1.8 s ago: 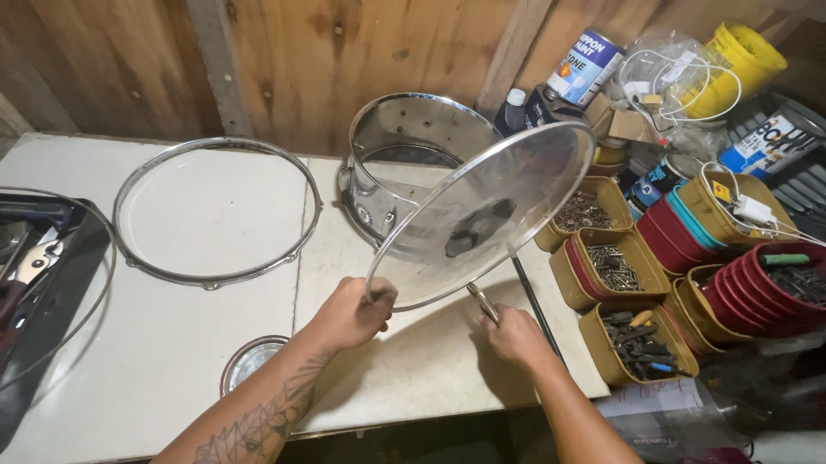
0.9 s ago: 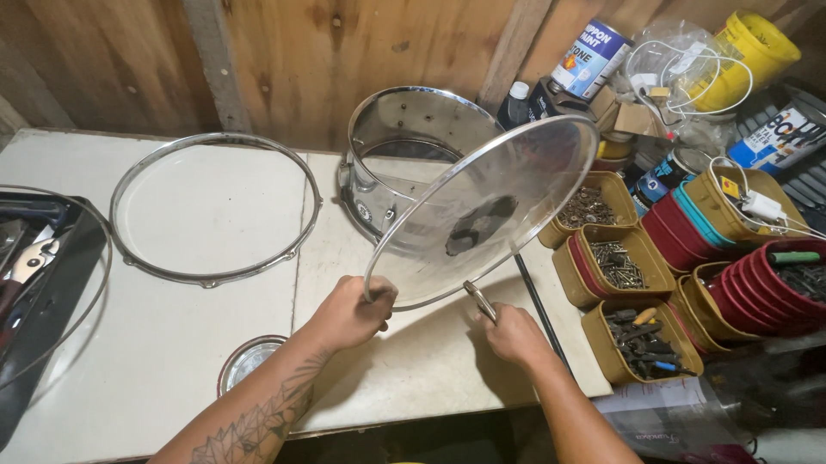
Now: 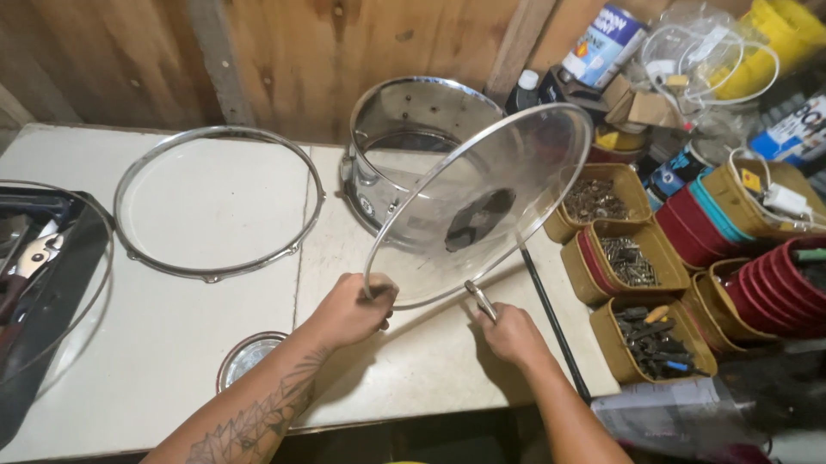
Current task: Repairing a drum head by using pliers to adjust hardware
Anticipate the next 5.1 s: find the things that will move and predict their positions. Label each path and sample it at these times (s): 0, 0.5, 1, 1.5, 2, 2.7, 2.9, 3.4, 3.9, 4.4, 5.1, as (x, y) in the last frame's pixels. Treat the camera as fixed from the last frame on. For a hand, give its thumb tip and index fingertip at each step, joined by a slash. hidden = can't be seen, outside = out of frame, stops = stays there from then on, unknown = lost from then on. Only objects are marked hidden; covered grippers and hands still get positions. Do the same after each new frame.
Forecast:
right hand: (479, 316)/(488, 326) (476, 320)/(487, 325) (488, 331)/(493, 336) (495, 328)/(498, 328) (496, 327)/(499, 326) (494, 326)/(497, 327) (493, 326)/(496, 327) (488, 331)/(490, 329) (483, 327)/(489, 334) (482, 326)/(492, 333) (497, 323)/(501, 325)

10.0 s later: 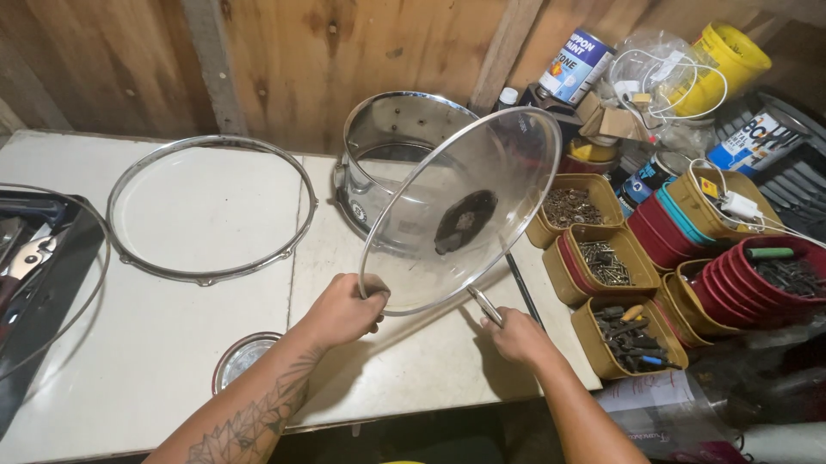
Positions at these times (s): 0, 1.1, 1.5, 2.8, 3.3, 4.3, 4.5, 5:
clear drum head with black center patch: (461, 211) (463, 212) (459, 212) (478, 214) (475, 208) (477, 209) (475, 207) (471, 202)
metal pliers: (488, 307) (486, 306) (484, 309) (469, 309) stops
right hand: (485, 322)/(492, 326) (484, 320)/(491, 327) (478, 327)/(488, 332) (470, 325)/(467, 324) (459, 322)/(457, 323) (467, 323)/(467, 327) stops

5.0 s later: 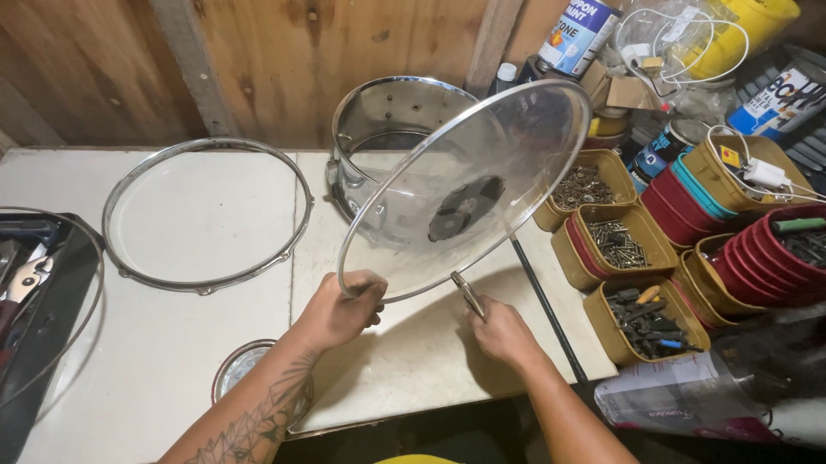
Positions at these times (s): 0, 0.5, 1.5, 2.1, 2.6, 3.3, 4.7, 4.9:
clear drum head with black center patch: (465, 192) (465, 194) (476, 203) (471, 194) (480, 205) (479, 205) (487, 211) (487, 208)
left hand: (385, 288)/(393, 301) (383, 290)/(391, 301) (388, 291)/(392, 305) (385, 291)/(393, 303) (388, 292)/(395, 306) (388, 294)/(394, 308) (389, 294)/(392, 307) (398, 308)/(390, 302)

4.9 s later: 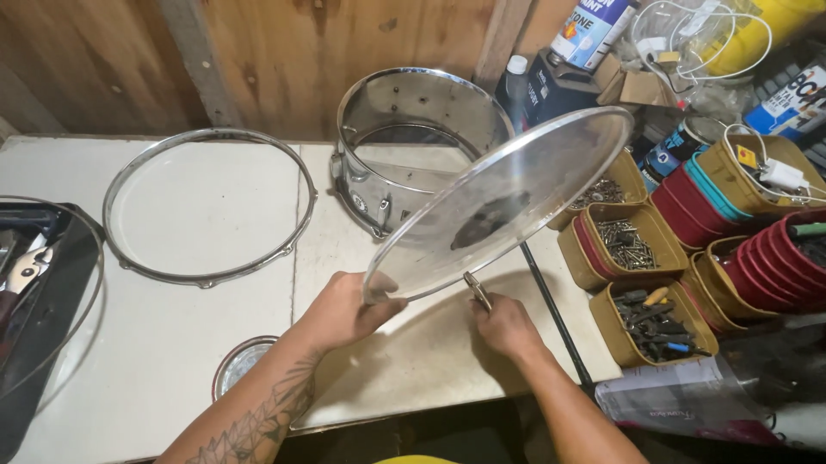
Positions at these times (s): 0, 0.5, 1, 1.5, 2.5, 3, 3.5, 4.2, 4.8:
clear drum head with black center patch: (496, 206) (498, 215) (452, 211) (438, 215) (436, 213) (460, 208) (480, 209) (479, 191) (481, 194)
metal pliers: (480, 293) (479, 293) (470, 295) (469, 297) (468, 297) (459, 303) (449, 303) (458, 298) (454, 300)
left hand: (402, 307)/(394, 300) (408, 327)/(392, 311) (385, 334)/(381, 312) (386, 329)/(380, 319) (387, 328)/(381, 325) (398, 322)/(390, 320) (400, 294)/(402, 303) (390, 287)/(400, 301) (392, 287)/(403, 298)
right hand: (474, 306)/(480, 315) (472, 308)/(480, 318) (467, 306)/(474, 321) (462, 315)/(475, 324) (460, 319)/(478, 324) (448, 328)/(462, 335) (441, 320)/(444, 324) (455, 316)/(454, 322) (450, 320)/(452, 329)

